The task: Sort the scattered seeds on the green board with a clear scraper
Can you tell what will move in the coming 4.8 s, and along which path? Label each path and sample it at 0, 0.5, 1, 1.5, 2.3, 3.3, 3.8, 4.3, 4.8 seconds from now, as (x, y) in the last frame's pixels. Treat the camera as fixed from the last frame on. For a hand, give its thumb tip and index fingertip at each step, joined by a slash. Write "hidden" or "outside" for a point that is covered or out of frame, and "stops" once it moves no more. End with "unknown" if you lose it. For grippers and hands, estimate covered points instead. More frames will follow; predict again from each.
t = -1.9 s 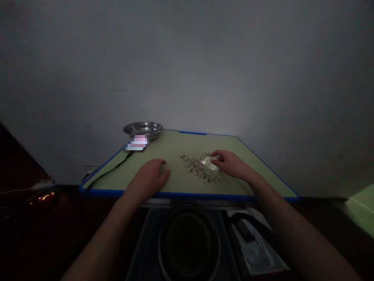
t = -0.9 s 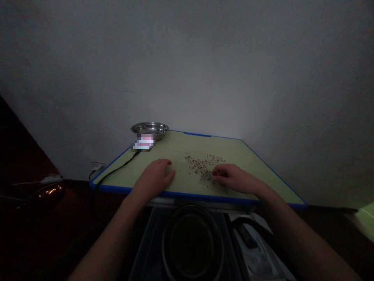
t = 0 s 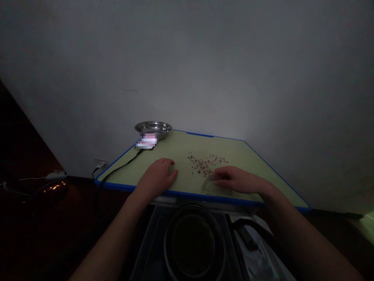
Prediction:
clear plastic semicircular scraper: (213, 184) (208, 176) (213, 168) (218, 153) (239, 177) (217, 186) (222, 167) (201, 168) (201, 167)
small reddish-brown seeds: (205, 165) (204, 165) (206, 165) (209, 162) (208, 161) (208, 161) (207, 163) (196, 164) (196, 164)
right hand: (216, 184)/(219, 187) (211, 177)/(213, 181) (216, 166)/(217, 169) (220, 151)/(220, 152) (240, 175)/(234, 173) (220, 184)/(218, 187) (223, 165)/(221, 169) (203, 165)/(199, 167) (202, 165)/(200, 167)

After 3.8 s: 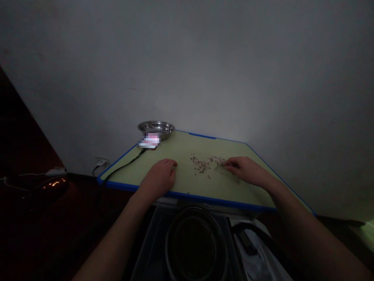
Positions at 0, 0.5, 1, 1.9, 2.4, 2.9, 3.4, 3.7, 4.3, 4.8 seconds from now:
clear plastic semicircular scraper: (225, 169) (204, 169) (205, 168) (226, 183) (223, 181) (213, 180) (205, 179) (201, 185) (201, 187) (231, 164)
small reddish-brown seeds: (210, 165) (199, 165) (199, 165) (208, 165) (208, 165) (207, 165) (208, 163) stops
right hand: (227, 167)/(225, 171) (206, 166)/(202, 168) (206, 166)/(203, 169) (225, 178)/(227, 185) (224, 175)/(225, 182) (213, 174)/(213, 180) (204, 173)/(204, 178) (202, 179)/(202, 184) (200, 182)/(202, 188) (233, 158)/(234, 163)

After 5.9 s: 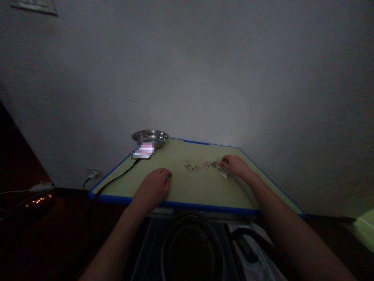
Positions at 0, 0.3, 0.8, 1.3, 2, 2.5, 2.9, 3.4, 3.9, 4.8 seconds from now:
clear plastic semicircular scraper: (221, 169) (230, 162) (226, 163) (214, 168) (196, 169) (187, 171) (185, 171) (187, 183) (192, 195) (213, 183)
small reddish-brown seeds: (204, 165) (208, 166) (208, 166) (206, 172) (203, 175) (200, 178) (201, 178) (199, 166) (200, 168) (201, 170)
right hand: (219, 164)/(220, 161) (230, 159)/(230, 157) (225, 162)/(225, 160) (212, 166)/(212, 163) (195, 165)/(195, 168) (187, 165)/(186, 167) (185, 166)/(185, 168) (184, 177)/(185, 181) (189, 188)/(192, 195) (211, 177)/(215, 183)

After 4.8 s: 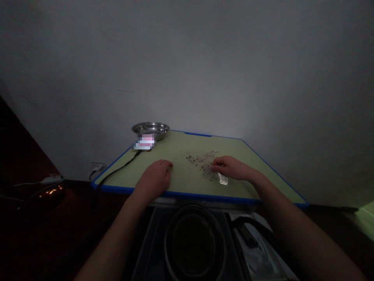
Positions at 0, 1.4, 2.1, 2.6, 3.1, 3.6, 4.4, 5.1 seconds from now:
clear plastic semicircular scraper: (214, 174) (219, 155) (246, 158) (217, 151) (195, 159) (211, 157) (198, 165) (211, 153)
small reddish-brown seeds: (202, 161) (206, 158) (210, 157) (210, 156) (200, 162) (202, 171) (195, 166) (208, 160)
right hand: (212, 168)/(216, 174) (217, 154)/(218, 152) (246, 155)/(246, 153) (217, 147)/(218, 145) (195, 154)/(196, 152) (212, 151)/(210, 153) (198, 161)/(199, 163) (211, 148)/(212, 151)

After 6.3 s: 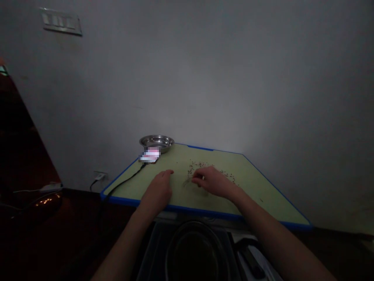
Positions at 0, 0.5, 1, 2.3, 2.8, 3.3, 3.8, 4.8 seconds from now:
clear plastic semicircular scraper: (192, 183) (192, 169) (173, 165) (235, 181) (216, 165) (245, 166) (231, 161) (209, 177)
small reddish-brown seeds: (209, 169) (195, 171) (215, 172) (210, 167) (202, 165) (204, 166) (204, 166) (201, 174)
right hand: (193, 181)/(193, 183) (192, 166)/(192, 162) (174, 160)/(175, 156) (232, 179)/(233, 181) (215, 163)/(214, 160) (243, 165)/(244, 162) (230, 159)/(233, 156) (215, 176)/(208, 177)

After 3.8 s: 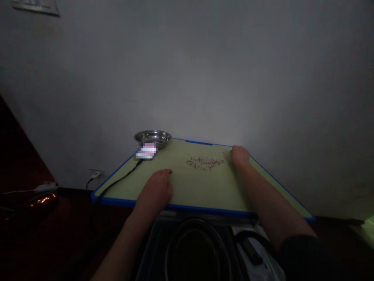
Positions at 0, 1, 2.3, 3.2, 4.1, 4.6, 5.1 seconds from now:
clear plastic semicircular scraper: (231, 155) (208, 173) (209, 198) (203, 182) (218, 180) (217, 182) (217, 189)
small reddish-brown seeds: (204, 162) (201, 170) (206, 173) (197, 168) (206, 174) stops
right hand: (230, 154)/(233, 151) (215, 172)/(208, 173) (213, 193)/(204, 192) (206, 177)/(199, 177) (224, 176)/(216, 173) (224, 178)/(215, 175) (221, 181)/(213, 180)

